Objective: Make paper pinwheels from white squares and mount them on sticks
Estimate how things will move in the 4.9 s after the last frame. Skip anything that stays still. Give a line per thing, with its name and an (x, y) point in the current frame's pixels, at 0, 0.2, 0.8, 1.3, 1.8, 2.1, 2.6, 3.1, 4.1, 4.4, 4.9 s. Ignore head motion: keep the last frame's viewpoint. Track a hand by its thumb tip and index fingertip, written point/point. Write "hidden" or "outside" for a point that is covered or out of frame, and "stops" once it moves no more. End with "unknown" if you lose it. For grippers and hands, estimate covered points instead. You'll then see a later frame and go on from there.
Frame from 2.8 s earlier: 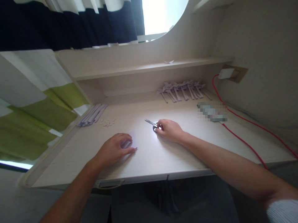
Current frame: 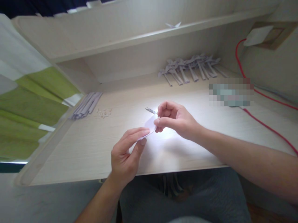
white paper square: (148, 128) (147, 133) (147, 136) (148, 135) (147, 134) (133, 127) hidden outside (122, 12) (126, 16) (128, 22)
stack of white paper squares: (146, 132) (145, 137) (146, 143) (147, 142) (142, 138) (142, 138) (142, 138) (142, 138) hidden hidden hidden
left hand: (144, 140)/(149, 133) (144, 146)/(149, 139) (151, 154)/(151, 138) (154, 154)/(151, 139) (146, 145)/(148, 147) (125, 131)/(127, 131) unknown
right hand: (152, 125)/(160, 116) (153, 130)/(157, 125) (154, 132)/(155, 128) (154, 132)/(156, 129) (153, 132)/(155, 128) (151, 124)/(147, 111) unknown

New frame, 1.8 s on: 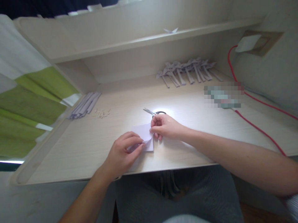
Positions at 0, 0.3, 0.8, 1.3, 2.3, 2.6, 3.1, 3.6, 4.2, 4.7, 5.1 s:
white paper square: (143, 133) (130, 126) hidden outside (122, 21) (125, 23) (127, 29) (130, 31) (123, 31) (127, 23) (129, 24)
left hand: (143, 144)/(144, 146) (123, 130)/(125, 130) unknown
right hand: (150, 132)/(152, 128) (148, 123)/(145, 112) unknown

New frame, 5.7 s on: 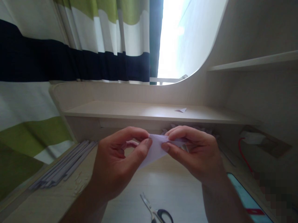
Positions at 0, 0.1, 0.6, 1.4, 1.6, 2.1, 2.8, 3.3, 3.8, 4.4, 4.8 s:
white paper square: (156, 147) (156, 148) (155, 147) (155, 148) (156, 149) (155, 142) (154, 140) (160, 144) (175, 155) (179, 156) (166, 147)
left hand: (149, 141)/(151, 140) (149, 141)/(151, 140) (149, 141)/(151, 140) (150, 142)/(152, 141) (149, 140)/(151, 139) (146, 135)/(145, 134) (146, 134)/(143, 132) (151, 143)/(150, 143) (166, 163)/(162, 159) (173, 163)/(169, 175) (159, 155)/(157, 164)
right hand: (163, 146)/(166, 142) (163, 147)/(166, 142) (162, 146)/(165, 142) (162, 145)/(165, 140) (162, 144)/(169, 131) (165, 139)/(168, 134) (173, 132)/(175, 130) (175, 130)/(177, 129) (175, 167)/(171, 154) (172, 180)/(167, 174) (175, 174)/(172, 174)

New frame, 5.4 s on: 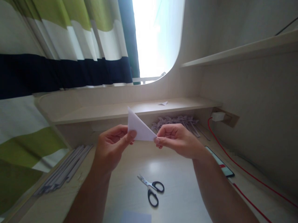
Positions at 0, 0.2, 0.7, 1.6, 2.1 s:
white paper square: (139, 129) (139, 131) (151, 137) (156, 149) (151, 143)
left hand: (137, 133)/(135, 131) (139, 134)/(138, 133) (150, 141)/(150, 139) (155, 150)/(154, 155) (149, 145)/(149, 150)
right hand: (154, 143)/(156, 143) (152, 143)/(153, 142) (153, 139)/(152, 138) (155, 135)/(157, 140) (152, 138)/(153, 142)

